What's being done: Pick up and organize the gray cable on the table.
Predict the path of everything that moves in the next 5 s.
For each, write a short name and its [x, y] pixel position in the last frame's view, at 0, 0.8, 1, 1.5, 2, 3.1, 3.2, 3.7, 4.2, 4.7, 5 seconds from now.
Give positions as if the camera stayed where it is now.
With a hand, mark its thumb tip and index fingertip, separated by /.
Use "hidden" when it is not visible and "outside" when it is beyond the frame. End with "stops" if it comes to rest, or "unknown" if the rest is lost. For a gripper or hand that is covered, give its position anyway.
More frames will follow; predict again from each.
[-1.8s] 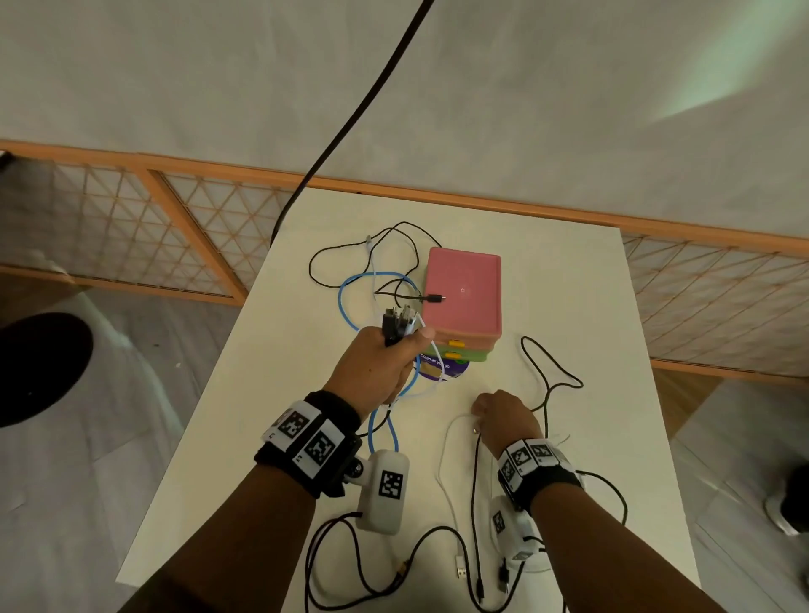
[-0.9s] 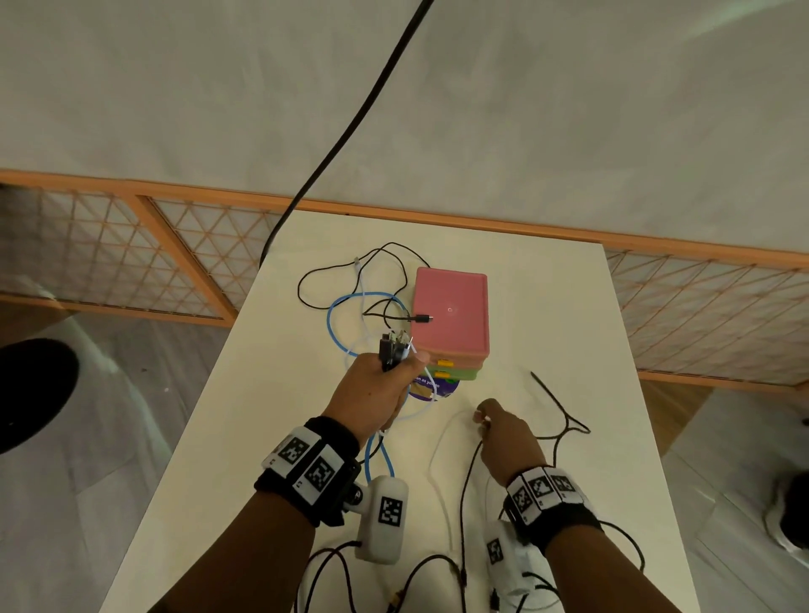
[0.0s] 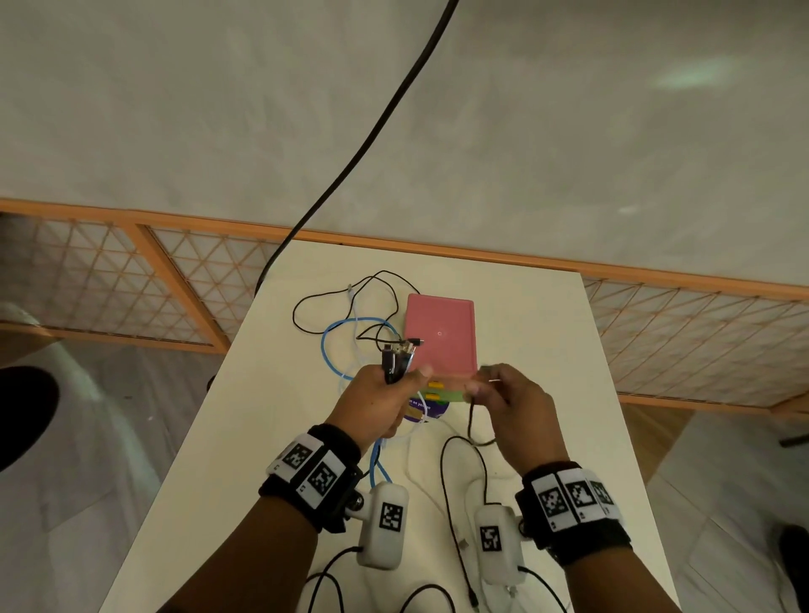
bundle of blue, black and white cables: [396, 363] [408, 359] [399, 339] [409, 380] [380, 352] [400, 373] [395, 360] [357, 335] [395, 356] [354, 331] [365, 335]
dark gray cable with gold plugs: [473, 411] [438, 397] [428, 402] [471, 425] [441, 387] [431, 418] [431, 414] [423, 400] [440, 389] [419, 405] [428, 408]
short black USB cable: [444, 470] [434, 489] [437, 504] stops
left hand: [426, 368]/[400, 393] [431, 354]/[421, 395] [413, 332]/[422, 375] [448, 385]/[432, 415] [415, 343]/[400, 388] [439, 387]/[415, 417] [428, 372]/[407, 395] [394, 331]/[390, 361] [423, 366]/[412, 378] [393, 328]/[392, 355] [400, 336]/[391, 360]
right hand: [473, 382]/[471, 381] [428, 400]/[441, 390] [429, 402]/[422, 429] [460, 395]/[453, 425] [443, 395]/[428, 420] [431, 401]/[431, 439] [430, 405]/[425, 439] [432, 401]/[432, 435] [438, 398]/[436, 434] [434, 410]/[434, 445] [436, 405]/[432, 437]

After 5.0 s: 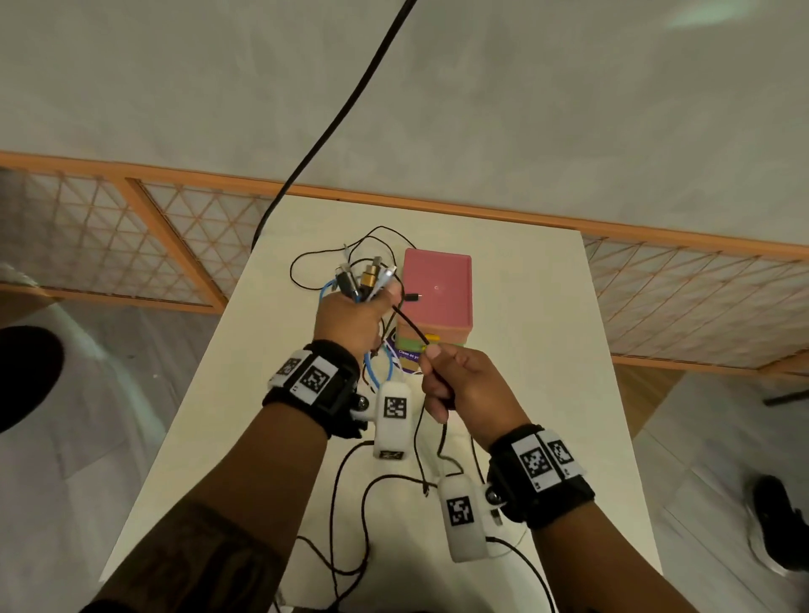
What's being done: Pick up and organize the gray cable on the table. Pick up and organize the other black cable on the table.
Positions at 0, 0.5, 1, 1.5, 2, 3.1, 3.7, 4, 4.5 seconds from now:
bundle of blue, black and white cables: [362, 283] [389, 297] [389, 293] [363, 284] [394, 310] [392, 308] [362, 294] [364, 294] [373, 300]
dark gray cable with gold plugs: [420, 335] [431, 342] [418, 338] [425, 325] [421, 368] [419, 377] [414, 301] [262, 253] [258, 251]
left hand: [395, 283]/[387, 308] [429, 306]/[402, 333] [414, 306]/[397, 329] [403, 279]/[389, 313] [431, 326]/[418, 345] [425, 330]/[406, 349] [386, 298]/[384, 321] [378, 314]/[368, 326] [390, 335]/[400, 340]
right hand: [430, 349]/[426, 378] [431, 351]/[429, 385] [424, 352]/[421, 384] [427, 346]/[423, 375] [417, 349]/[411, 380] [414, 349]/[409, 382] [427, 314]/[416, 329] [422, 269]/[426, 260] [376, 299]/[367, 283]

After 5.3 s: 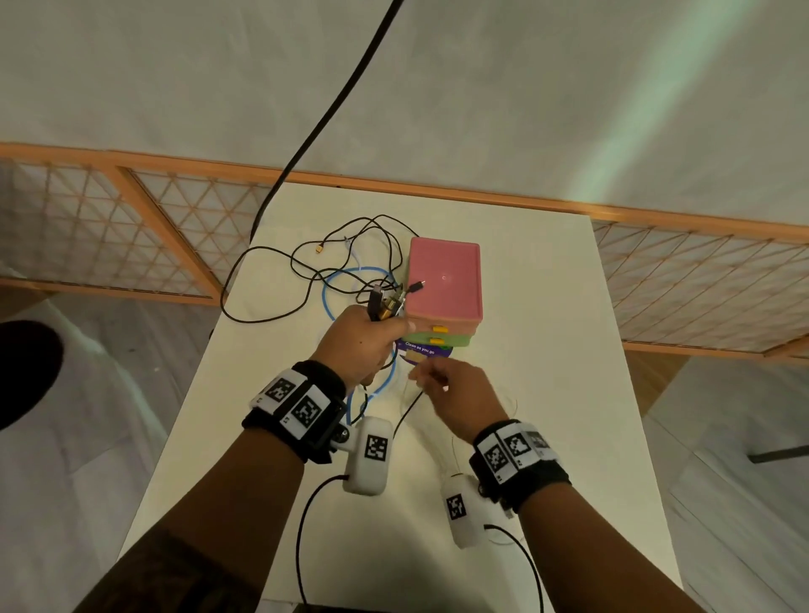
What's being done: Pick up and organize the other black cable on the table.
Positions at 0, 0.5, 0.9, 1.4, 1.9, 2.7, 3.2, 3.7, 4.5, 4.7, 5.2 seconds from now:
bundle of blue, black and white cables: [383, 307] [386, 307] [390, 308] [401, 303] [409, 302] [408, 335] [405, 304] [376, 281] stops
short black USB cable: [412, 404] [412, 404] [458, 366] [440, 382] [438, 389] [466, 348] [448, 398] [420, 349] [388, 382] [406, 394] [393, 385]
left hand: [410, 323]/[386, 344] [412, 323]/[388, 343] [422, 317]/[388, 341] [442, 311]/[425, 346] [435, 309]/[420, 347] [437, 343]/[414, 378] [440, 317]/[428, 345] [402, 273]/[411, 291] [406, 265]/[404, 316] [403, 273]/[380, 319] [403, 262]/[372, 307]
right hand: [424, 375]/[410, 378] [408, 462]/[406, 451] [432, 438]/[418, 437] [432, 344]/[427, 345] [425, 346]/[424, 352] [472, 339]/[457, 354] [429, 354]/[413, 369] [420, 368]/[412, 397] [415, 383]/[411, 395] [416, 346]/[430, 319] [409, 411]/[383, 412]

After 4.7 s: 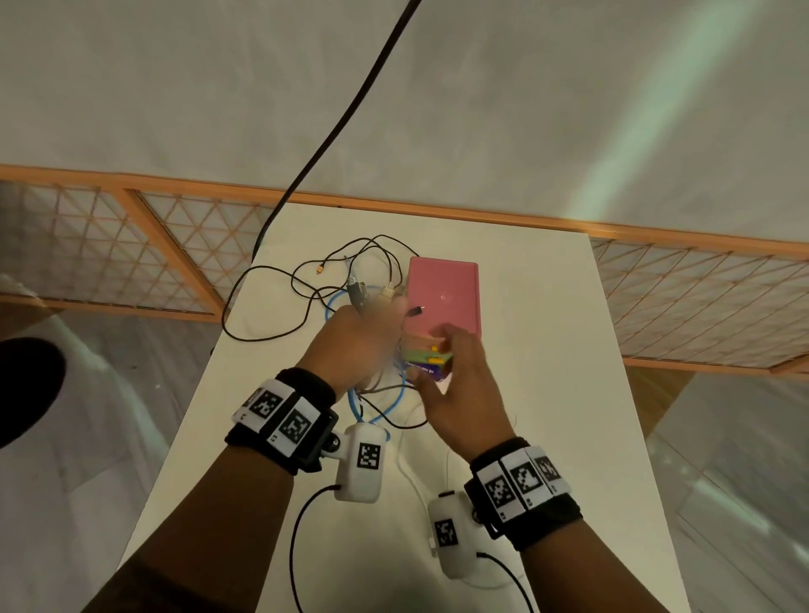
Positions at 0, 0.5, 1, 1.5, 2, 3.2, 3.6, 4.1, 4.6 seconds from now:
bundle of blue, black and white cables: [368, 301] [367, 302] [370, 310] [362, 309] [384, 314] [407, 337] [333, 294] [417, 317] [420, 315]
short black USB cable: [398, 423] [382, 416] [398, 444] [399, 446] [410, 445] [379, 450] [421, 412] [426, 430] [416, 435]
thin white USB cable: [411, 480] [411, 480] [411, 480] [415, 477] [423, 383] [446, 506] [431, 360] outside [468, 611]
left hand: [400, 296]/[377, 341] [399, 285]/[369, 330] [406, 297]/[374, 339] [394, 295]/[363, 335] [429, 311]/[407, 344] [438, 350]/[417, 381] [363, 281]/[379, 317] [426, 346]/[438, 353] [417, 355]/[426, 364]
right hand: [413, 368]/[427, 340] [407, 434]/[381, 435] [439, 461]/[412, 471] [438, 472]/[430, 472] [425, 344]/[431, 354] [454, 361]/[440, 385] [450, 366]/[436, 390] [379, 323]/[411, 257] [404, 305]/[410, 297]

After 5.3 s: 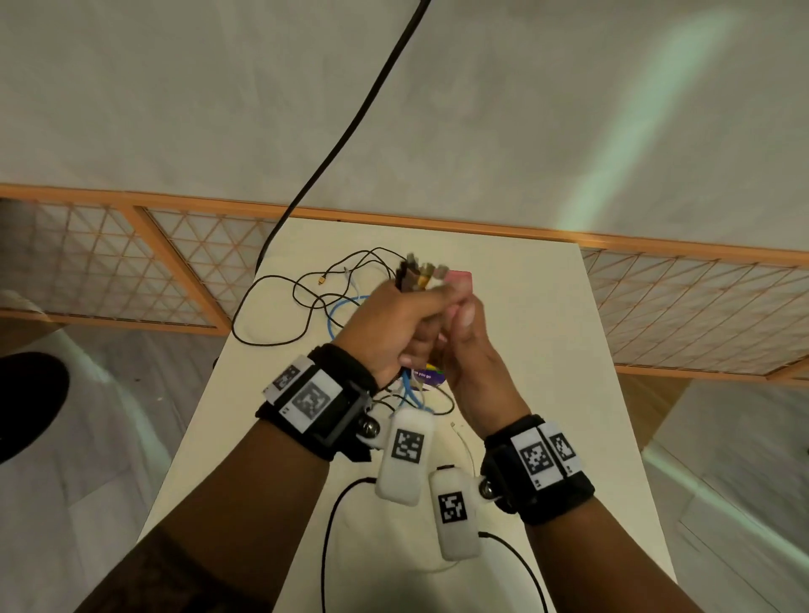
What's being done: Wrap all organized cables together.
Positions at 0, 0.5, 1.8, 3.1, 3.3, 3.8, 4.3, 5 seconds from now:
bundle of blue, black and white cables: [415, 291] [402, 255] [407, 347] [402, 284] [383, 259] [358, 243] [408, 319] [395, 298]
left hand: [464, 287]/[449, 313] [458, 165]/[410, 241] [446, 342]/[443, 370] [406, 237]/[440, 262] [382, 209]/[412, 238] [389, 196]/[383, 232] [441, 292]/[431, 329] [421, 264]/[428, 292]
right hand: [458, 305]/[432, 285] [388, 371]/[378, 373] [420, 313]/[460, 284] [410, 309]/[394, 305] [404, 328]/[447, 261] [445, 346]/[439, 377] [455, 287]/[458, 342] [461, 296]/[450, 336]

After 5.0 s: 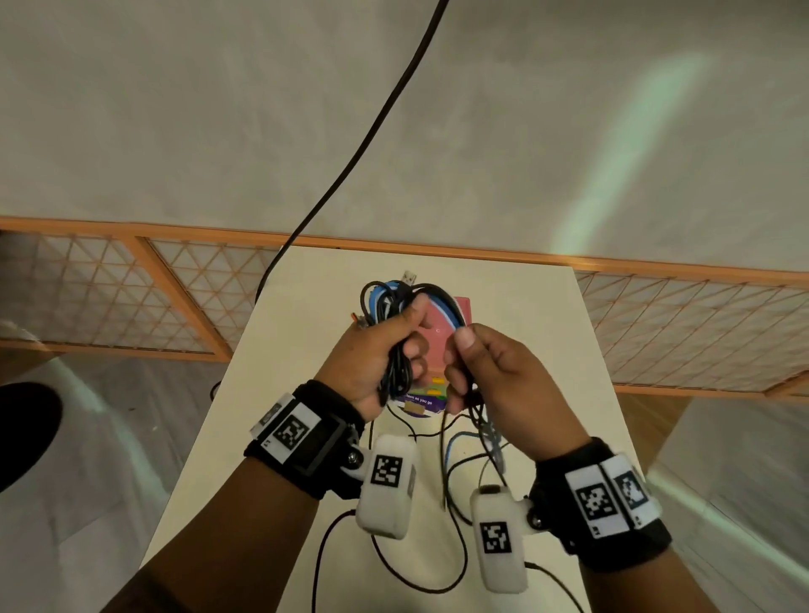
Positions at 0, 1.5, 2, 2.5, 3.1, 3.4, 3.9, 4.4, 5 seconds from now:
bundle of blue, black and white cables: [398, 331] [364, 279] [353, 276] [403, 350] [406, 367] [393, 334] [398, 333] [401, 348] [396, 338]
left hand: [423, 298]/[430, 325] [396, 242]/[400, 277] [384, 240]/[378, 277] [434, 327]/[404, 367] [446, 369]/[452, 352] [406, 293]/[417, 319] [419, 308]/[436, 310] [416, 331]/[448, 326] [416, 308]/[422, 322]
right hand: [463, 329]/[452, 367] [435, 454]/[432, 409] [406, 417]/[407, 427] [439, 366]/[431, 375] [427, 325]/[464, 310] [435, 314]/[434, 323] [424, 358]/[405, 343] [437, 353]/[435, 394] [427, 371]/[422, 387]

